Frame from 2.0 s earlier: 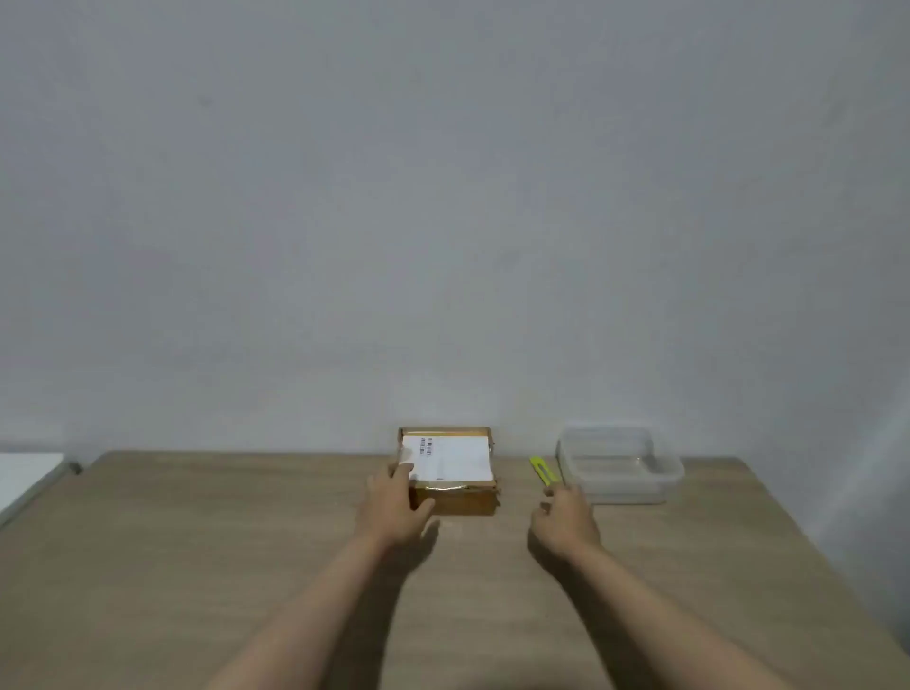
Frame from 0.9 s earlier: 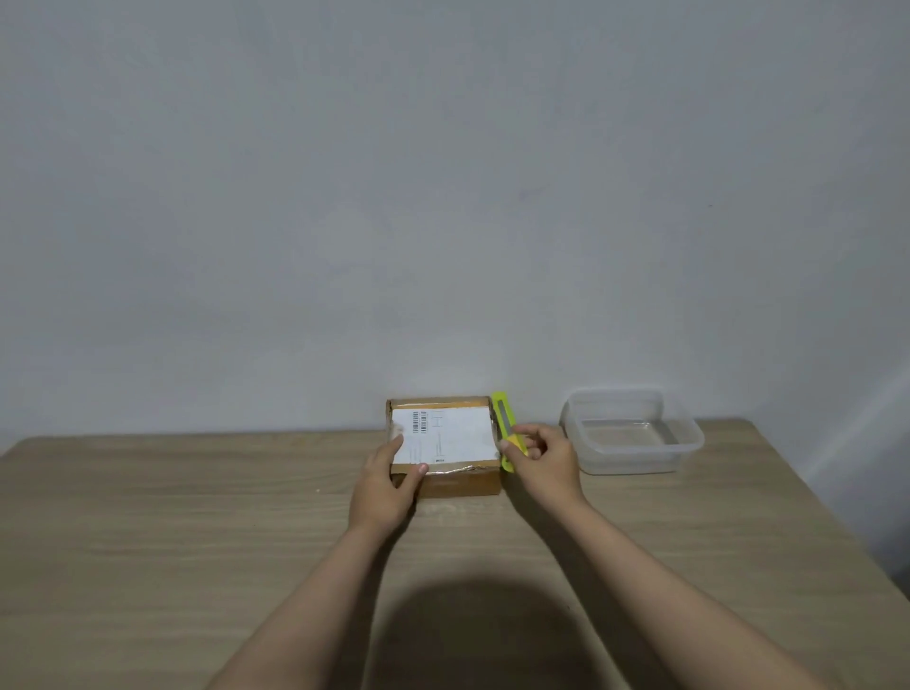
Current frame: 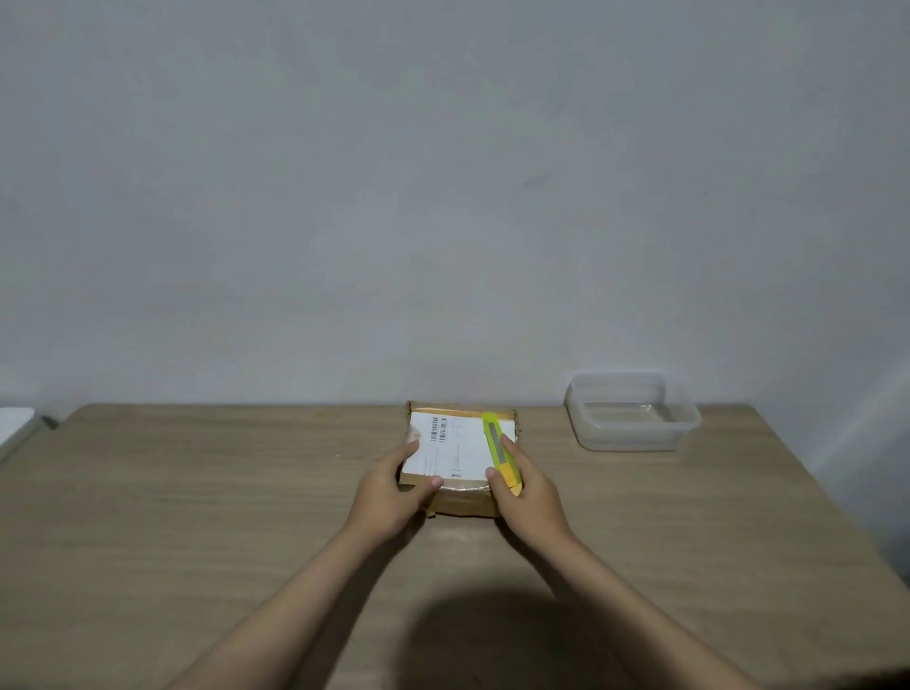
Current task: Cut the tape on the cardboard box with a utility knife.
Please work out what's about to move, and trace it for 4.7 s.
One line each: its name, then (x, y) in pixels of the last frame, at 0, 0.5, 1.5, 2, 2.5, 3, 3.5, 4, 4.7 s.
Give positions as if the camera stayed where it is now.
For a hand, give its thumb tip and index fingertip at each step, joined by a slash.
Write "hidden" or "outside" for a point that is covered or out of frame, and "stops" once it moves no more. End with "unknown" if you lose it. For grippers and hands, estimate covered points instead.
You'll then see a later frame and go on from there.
cardboard box with white label: (461, 460) (460, 561) (467, 560) (468, 561) (468, 556) (464, 557) (467, 558) stops
yellow-green utility knife: (502, 454) (522, 550) (577, 572) (577, 567) (554, 558) (541, 563) (548, 582) (556, 607) (584, 606)
left hand: (437, 479)/(414, 441) (440, 601)/(416, 548) (437, 597)/(415, 533) (445, 598)/(419, 514) (443, 590)/(412, 512) (454, 599)/(411, 513) (452, 595)/(412, 516) (452, 597)/(412, 516) (401, 577)/(426, 536)
right hand: (490, 469)/(500, 434) (519, 579)/(516, 535) (579, 585)/(575, 554) (582, 576)/(578, 536) (562, 577)/(553, 558) (546, 582)/(539, 580) (561, 599)/(556, 600) (575, 630)/(565, 616) (593, 618)/(579, 586)

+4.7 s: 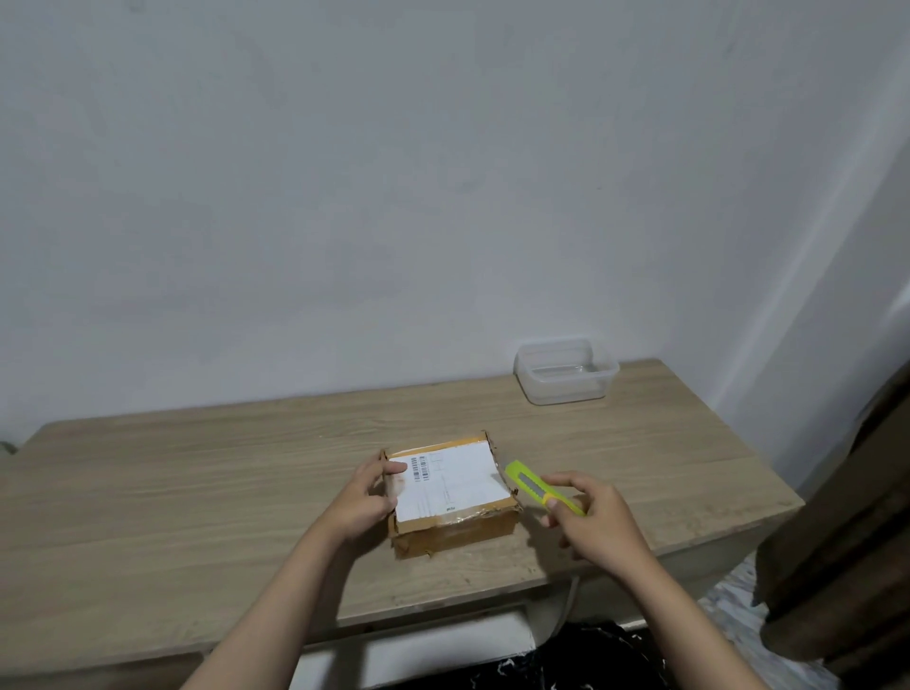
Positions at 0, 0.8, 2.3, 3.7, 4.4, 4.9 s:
cardboard box with white label: (449, 492) (489, 508) (491, 506) (432, 486) stops
yellow-green utility knife: (543, 491) (586, 520) (577, 549) (537, 553) (500, 472) (495, 471)
left hand: (396, 510)/(413, 475) (490, 559)/(455, 476) (496, 568)/(458, 483) (424, 529)/(387, 462) (428, 520)/(393, 464) (430, 520)/(391, 466)
right hand: (550, 498)/(538, 478) (591, 533)/(586, 512) (582, 555)/(574, 544) (539, 568)/(534, 545) (507, 484)/(499, 466) (502, 482)/(502, 471)

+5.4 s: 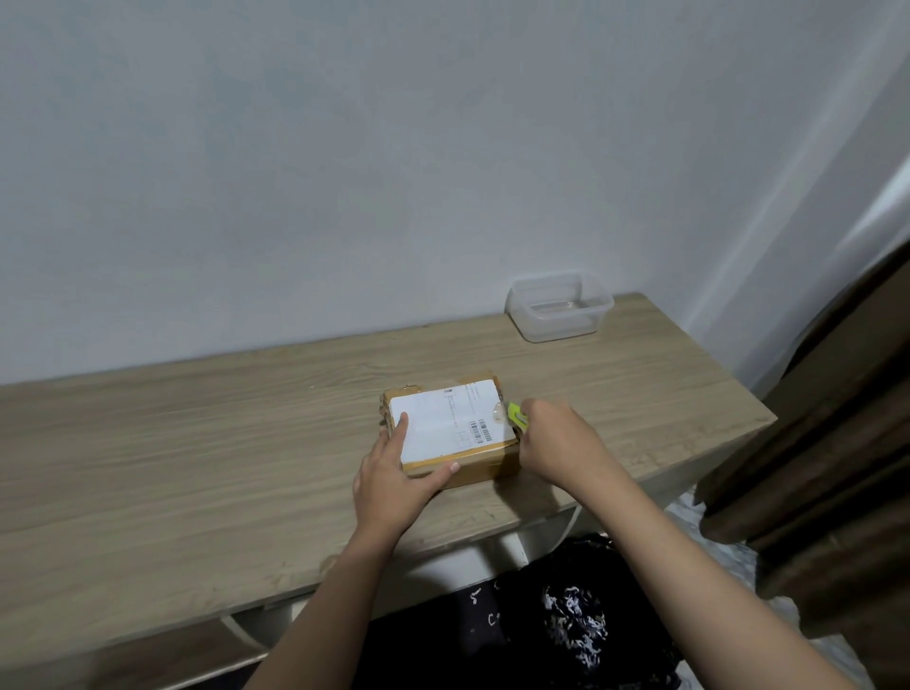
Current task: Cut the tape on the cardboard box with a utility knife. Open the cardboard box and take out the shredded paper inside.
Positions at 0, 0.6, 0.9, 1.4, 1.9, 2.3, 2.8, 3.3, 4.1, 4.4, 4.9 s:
cardboard box with white label: (449, 430) (450, 431) (453, 431) (438, 423) (432, 412) (441, 425) (421, 406) (412, 387) (417, 381) (429, 400) (450, 415)
yellow-green utility knife: (519, 418) (527, 440) (545, 433) (560, 422) (569, 404) (551, 398) (543, 404) (521, 354) (507, 333) stops
left hand: (455, 463)/(403, 414) (454, 465)/(404, 414) (455, 464)/(405, 413) (422, 447)/(389, 416) (504, 419)/(452, 411) (459, 465)/(443, 435) (475, 419)/(396, 419) (424, 418)/(389, 383) (412, 416)/(377, 376) (431, 435)/(375, 381) (453, 450)/(387, 406)
right hand: (533, 432)/(525, 427) (547, 456)/(537, 449) (558, 451)/(546, 431) (565, 437)/(552, 412) (571, 423)/(561, 393) (548, 415)/(538, 384) (539, 419)/(531, 391) (513, 364)/(519, 355) (465, 383)/(462, 360) (475, 412)/(473, 384) (493, 357)/(499, 328)

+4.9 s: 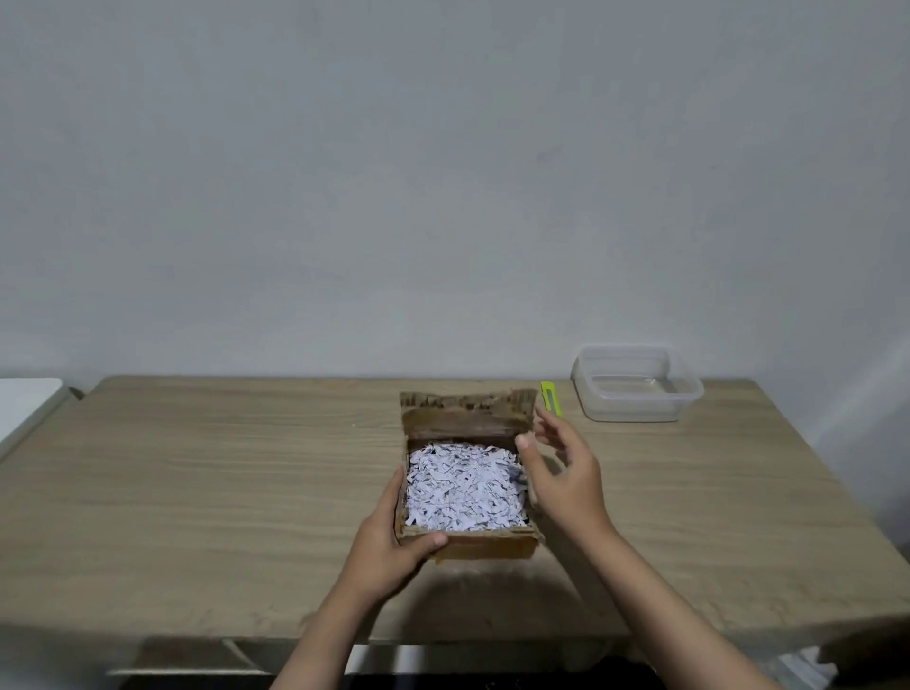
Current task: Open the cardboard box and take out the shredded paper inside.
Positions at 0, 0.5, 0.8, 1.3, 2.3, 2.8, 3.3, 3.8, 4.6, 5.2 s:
bunch of white shredded paper: (465, 487) (465, 487) (465, 487) (466, 487) (462, 493) (465, 492) (463, 494) (462, 491) (491, 443) (664, 492)
left hand: (452, 538)/(406, 466) (452, 534)/(406, 465) (453, 500)/(423, 445) (451, 529)/(456, 447) (445, 524)/(453, 461) (453, 522)/(458, 469) (450, 519)/(446, 469) (455, 515)/(445, 468) (471, 451)/(477, 394) (646, 503)/(636, 435)
right hand: (518, 441)/(534, 408) (493, 431)/(518, 392) (486, 457)/(501, 407) (467, 529)/(470, 441) (458, 525)/(464, 464) (465, 511)/(465, 457) (456, 518)/(470, 472) (456, 521)/(467, 466) (509, 465)/(499, 395) (686, 511)/(660, 442)

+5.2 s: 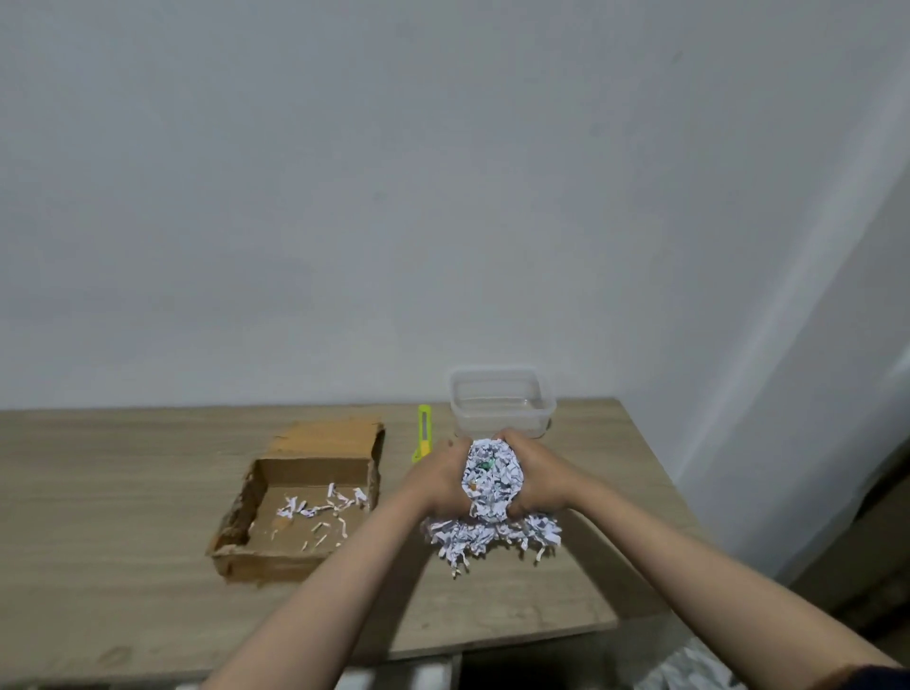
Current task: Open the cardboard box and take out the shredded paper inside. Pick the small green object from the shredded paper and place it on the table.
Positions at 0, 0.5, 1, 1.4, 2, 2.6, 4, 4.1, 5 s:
bunch of white shredded paper: (492, 499) (522, 513) (521, 512) (523, 516) (517, 515) stops
small green object with cardboard backing: hidden hidden hidden hidden hidden (526, 504) (509, 502) (517, 501) (596, 452)
left hand: (474, 511)/(475, 447) (503, 528)/(484, 446) (487, 521)/(496, 489) (475, 505)/(483, 488) (486, 562)/(493, 522) (502, 546)/(493, 501) (494, 547)/(471, 503) (493, 546)/(473, 502) (494, 534)/(467, 491)
right hand: (508, 516)/(493, 452) (528, 536)/(518, 457) (539, 525)/(527, 521) (543, 525)/(530, 521) (556, 535)/(545, 523) (547, 506)/(531, 499) (532, 502)/(533, 484) (535, 497)/(536, 479) (616, 442)/(612, 432)

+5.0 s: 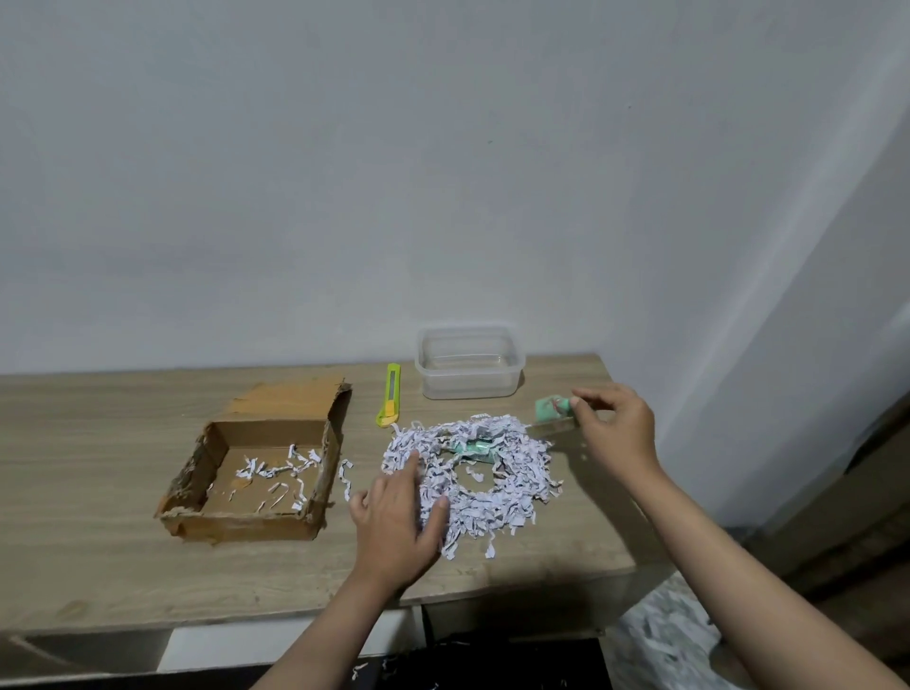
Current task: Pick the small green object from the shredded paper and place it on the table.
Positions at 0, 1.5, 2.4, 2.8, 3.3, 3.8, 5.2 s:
small green object with cardboard backing: (473, 450) (473, 450) (469, 461) (473, 465) (477, 463) (478, 454) (588, 440)
left hand: (442, 495)/(419, 452) (455, 515)/(418, 451) stops
right hand: (575, 400)/(572, 390) (520, 470)/(522, 457) (469, 459)/(475, 455) (479, 427)/(472, 430) (485, 470)/(492, 457) (480, 463)/(485, 430) (586, 459)/(608, 445)

